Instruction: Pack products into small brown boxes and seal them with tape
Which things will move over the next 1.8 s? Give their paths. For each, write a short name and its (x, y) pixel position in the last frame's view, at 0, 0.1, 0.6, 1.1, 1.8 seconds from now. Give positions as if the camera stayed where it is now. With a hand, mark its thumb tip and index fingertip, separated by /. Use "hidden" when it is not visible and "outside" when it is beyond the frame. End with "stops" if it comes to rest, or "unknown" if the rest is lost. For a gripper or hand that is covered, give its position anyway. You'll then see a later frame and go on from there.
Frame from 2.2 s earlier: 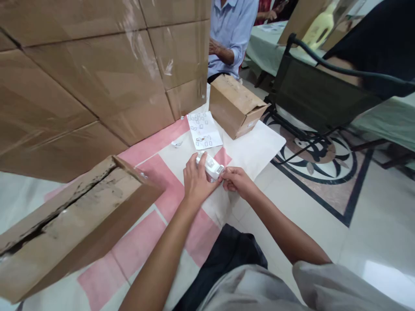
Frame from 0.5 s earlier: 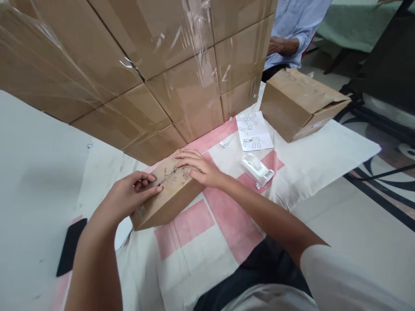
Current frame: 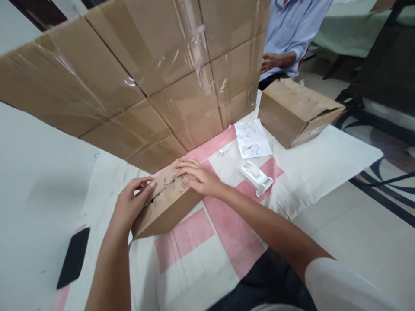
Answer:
white label sheet: (252, 138) (252, 138) (252, 138) (250, 140) (227, 142)
left hand: (155, 183)/(154, 180) (155, 183)/(154, 181) (158, 184)/(157, 180) (159, 182)/(157, 179) (236, 137)/(231, 127)
right hand: (184, 180)/(176, 179) (183, 182)/(175, 180) (181, 186)/(176, 178) (249, 135)/(254, 124) (231, 131)/(231, 140)

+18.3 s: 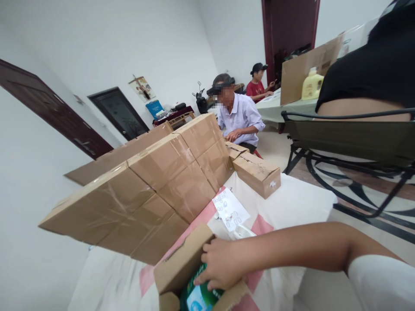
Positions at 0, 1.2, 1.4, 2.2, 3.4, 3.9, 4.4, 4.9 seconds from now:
small brown cardboard box with printed flap: (198, 276) (196, 290) (197, 289) (202, 305) (199, 293) (190, 302) stops
right hand: (205, 294)/(195, 284) (212, 292)/(213, 269) (214, 295)/(223, 271) (220, 295)/(232, 272) (222, 266)/(204, 235) (251, 227)/(246, 229) (245, 237)/(253, 242) (257, 251)/(275, 257)

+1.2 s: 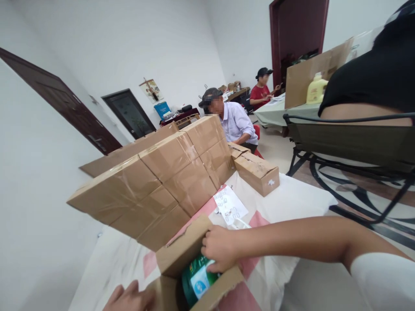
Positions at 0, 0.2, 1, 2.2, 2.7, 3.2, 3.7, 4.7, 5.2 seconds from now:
small brown cardboard box with printed flap: (195, 272) (195, 271) (199, 285) (197, 273) (188, 280) (188, 280) (188, 280) (188, 280) (186, 267)
strip of clear tape: hidden hidden hidden hidden hidden hidden (251, 240) (226, 251) (191, 250)
right hand: (209, 273)/(211, 254) (210, 275)/(220, 257) (216, 275)/(228, 258) (219, 250)/(204, 222) (247, 218)/(243, 220) (242, 228)/(249, 234) (253, 241)/(268, 247) (235, 250)/(249, 265) (207, 250)/(199, 226)

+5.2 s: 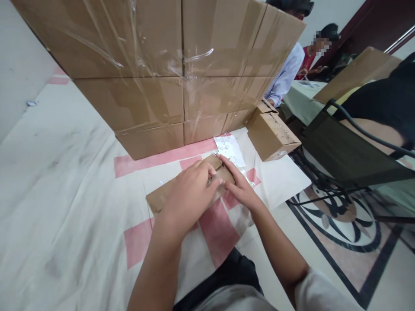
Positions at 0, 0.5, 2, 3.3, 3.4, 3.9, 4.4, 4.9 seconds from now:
small brown cardboard box with printed flap: (188, 186) (188, 191) (184, 188) (184, 174) stops
strip of clear tape: (212, 175) (209, 173) (194, 181) (196, 172) stops
left hand: (216, 175)/(214, 182) (214, 175)/(210, 173) (214, 163)/(212, 167) (227, 156)/(226, 151) (227, 156)/(226, 151) (224, 153)/(222, 150) (223, 155)/(221, 151) (222, 150)/(223, 152)
right hand: (223, 181)/(221, 156) (222, 180)/(212, 167) (227, 178)/(224, 156) (227, 150)/(225, 150) (227, 150)/(224, 151) (227, 150)/(225, 150) (230, 149)/(228, 147) (228, 150)/(227, 147)

